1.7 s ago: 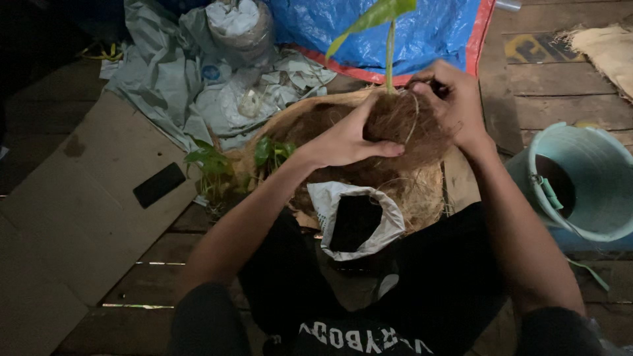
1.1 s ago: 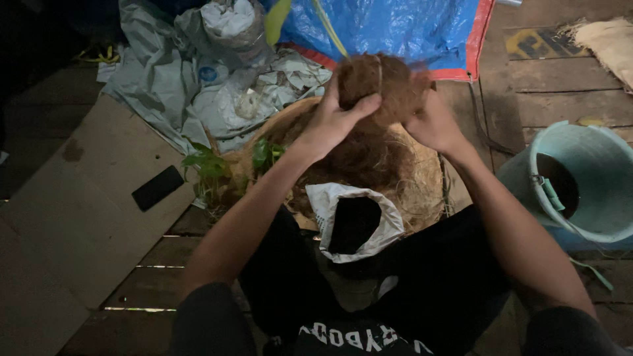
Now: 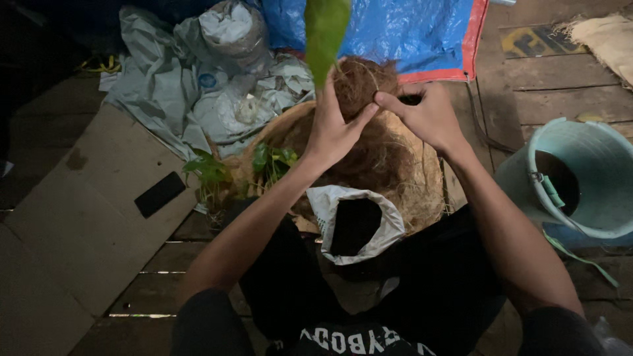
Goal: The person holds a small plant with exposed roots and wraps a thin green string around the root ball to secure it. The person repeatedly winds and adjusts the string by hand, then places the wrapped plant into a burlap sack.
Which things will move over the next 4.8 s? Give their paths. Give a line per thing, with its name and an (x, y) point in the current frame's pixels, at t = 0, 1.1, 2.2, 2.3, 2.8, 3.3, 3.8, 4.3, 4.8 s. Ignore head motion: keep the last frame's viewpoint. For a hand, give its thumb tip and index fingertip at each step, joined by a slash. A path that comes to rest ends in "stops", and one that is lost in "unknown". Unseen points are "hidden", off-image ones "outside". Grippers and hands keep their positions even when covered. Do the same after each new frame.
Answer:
small plant with brown fiber root ball: (360, 85) (364, 110) (364, 108) (361, 106) (352, 84) (344, 77) (344, 79) (357, 73) (345, 64)
thin pale green string: (374, 81) (335, 100) (357, 98) (356, 96) (360, 83) (355, 84) (352, 87) (369, 83) (359, 82)
left hand: (377, 106)/(334, 58) (348, 120)/(342, 90) (369, 115)/(360, 91) (368, 112)/(361, 88) (363, 88)/(345, 70) (328, 79)/(327, 66) (327, 79)/(334, 74) (352, 95)/(337, 77) (347, 83)/(341, 82)
right hand: (380, 96)/(393, 111) (398, 119)/(391, 117) (397, 86)/(397, 86) (393, 87)/(394, 83) (386, 98)/(389, 90) (367, 109)/(368, 117) (359, 114)/(355, 127) (377, 109)/(374, 124) (365, 111)/(358, 126)

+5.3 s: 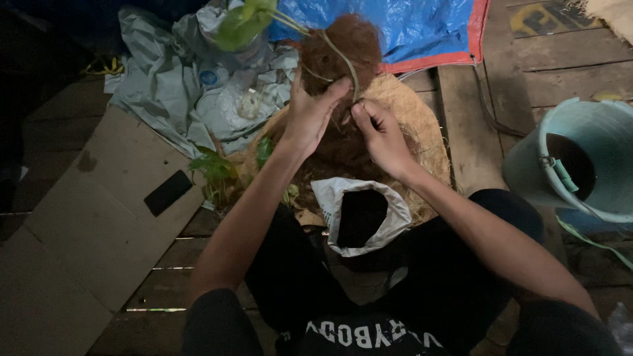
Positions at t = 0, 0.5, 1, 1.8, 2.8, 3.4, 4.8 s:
small plant with brown fiber root ball: (340, 53) (351, 61) (362, 103) (352, 96) (348, 80) (393, 80) (357, 102)
thin pale green string: (352, 71) (355, 75) (355, 107) (363, 100) (347, 78) (384, 98) (367, 83)
left hand: (345, 84)/(333, 53) (346, 88)/(339, 64) (345, 108)/(342, 89) (351, 117)/(348, 78) (367, 93)/(326, 67) (348, 95)/(335, 59) (346, 85)/(352, 80)
right hand: (354, 107)/(353, 123) (353, 110)/(343, 121) (380, 114)/(379, 80) (406, 83)/(401, 97) (381, 84)/(377, 74) (395, 77)/(397, 75) (402, 94)/(401, 100)

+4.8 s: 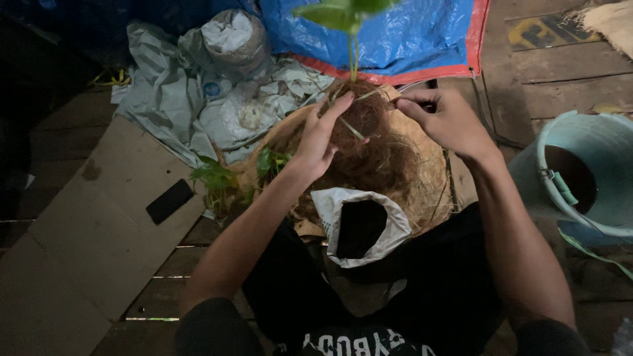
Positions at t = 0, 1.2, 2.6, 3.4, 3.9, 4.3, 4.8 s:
small plant with brown fiber root ball: (358, 113) (350, 101) (403, 87) (366, 111) (348, 100) stops
thin pale green string: (368, 95) (363, 98) (397, 65) (370, 119) (360, 101) stops
left hand: (347, 97)/(353, 91) (355, 95)/(328, 81) (356, 95)/(328, 56) (349, 105)/(346, 103) (335, 95)/(335, 90) (345, 89)/(332, 77) (366, 115)/(356, 87)
right hand: (401, 106)/(401, 111) (393, 107)/(390, 104) (430, 76)/(405, 86) (384, 142)/(389, 99) (397, 109)/(398, 102) (390, 113)/(393, 105) (390, 106)/(399, 118)

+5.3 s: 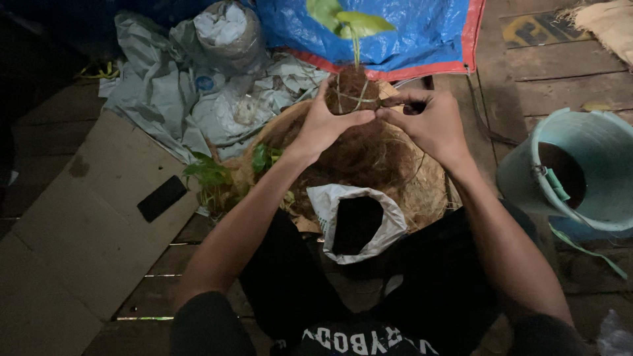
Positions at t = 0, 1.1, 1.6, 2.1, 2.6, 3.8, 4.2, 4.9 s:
small plant with brown fiber root ball: (352, 93) (346, 85) (355, 82) (387, 68) (365, 90) (353, 90) (379, 96) (369, 112)
thin pale green string: (360, 99) (350, 87) (355, 81) (392, 71) (368, 87) (348, 96) (380, 104) (377, 116)
left hand: (369, 114)/(331, 78) (366, 104)/(329, 69) (345, 105)/(330, 76) (377, 131)/(356, 75) (343, 88)/(360, 82) (367, 105)/(338, 70) (399, 145)/(354, 84) (345, 103)/(356, 99)
right hand: (383, 113)/(390, 104) (378, 98)/(381, 82) (355, 118)/(378, 75) (373, 96)/(386, 72) (372, 113)/(369, 98) (387, 108)/(383, 107) (373, 117)/(386, 106) (378, 134)/(389, 107)

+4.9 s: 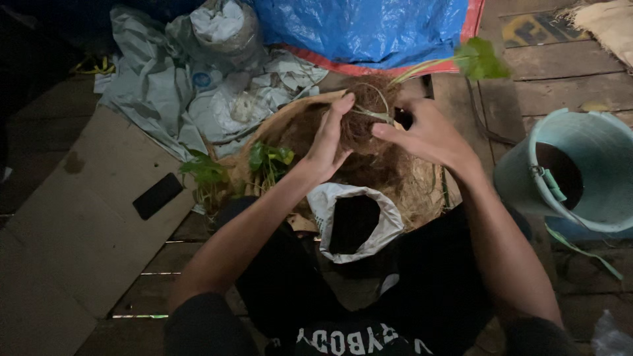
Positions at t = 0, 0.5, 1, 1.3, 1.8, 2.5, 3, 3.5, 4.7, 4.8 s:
small plant with brown fiber root ball: (368, 109) (358, 100) (357, 97) (352, 91) (347, 88) (365, 78) (354, 86) (346, 94) (305, 93) (309, 94)
thin pale green string: (376, 114) (366, 104) (364, 102) (362, 90) (351, 82) (366, 82) (369, 86) (359, 98) (312, 92) (313, 89)
left hand: (344, 100)/(355, 96) (333, 94)/(340, 83) (345, 92)/(346, 80) (344, 85)/(338, 77) (357, 92)/(331, 78) (386, 121)/(335, 61) (367, 100)/(361, 81) (373, 109)/(319, 57) (333, 94)/(282, 73) (326, 89)/(283, 77)
right hand: (376, 131)/(388, 105) (400, 107)/(395, 97) (391, 102)/(394, 94) (397, 96)/(398, 90) (386, 92)/(387, 95) (377, 104)/(387, 83) (377, 111)/(387, 77) (373, 122)/(383, 83) (333, 144)/(339, 102) (331, 142)/(343, 99)

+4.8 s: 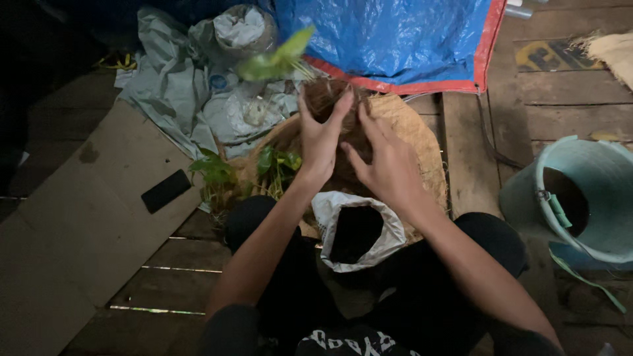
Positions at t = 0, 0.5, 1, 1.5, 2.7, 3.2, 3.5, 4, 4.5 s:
small plant with brown fiber root ball: (327, 101) (376, 93) (371, 101) (356, 111) (367, 143) (359, 135) (360, 136) (359, 110) (375, 115)
thin pale green string: (331, 97) (378, 93) (378, 95) (359, 112) (370, 143) (368, 133) (369, 140) (356, 114) (368, 110)
left hand: (345, 97)/(303, 83) (358, 110)/(327, 80) (372, 121)/(363, 79) (374, 119)/(359, 92) (352, 125)/(357, 116) (351, 115)/(355, 108) (364, 125)/(367, 116) (380, 117)/(344, 76) (378, 125)/(339, 74)
right hand: (346, 147)/(361, 106) (365, 122)/(388, 84) (396, 115)/(387, 119) (379, 128)/(370, 130) (391, 129)/(384, 146) (391, 128)/(397, 154) (391, 131)/(398, 149) (391, 121)/(398, 142) (376, 138)/(380, 127)

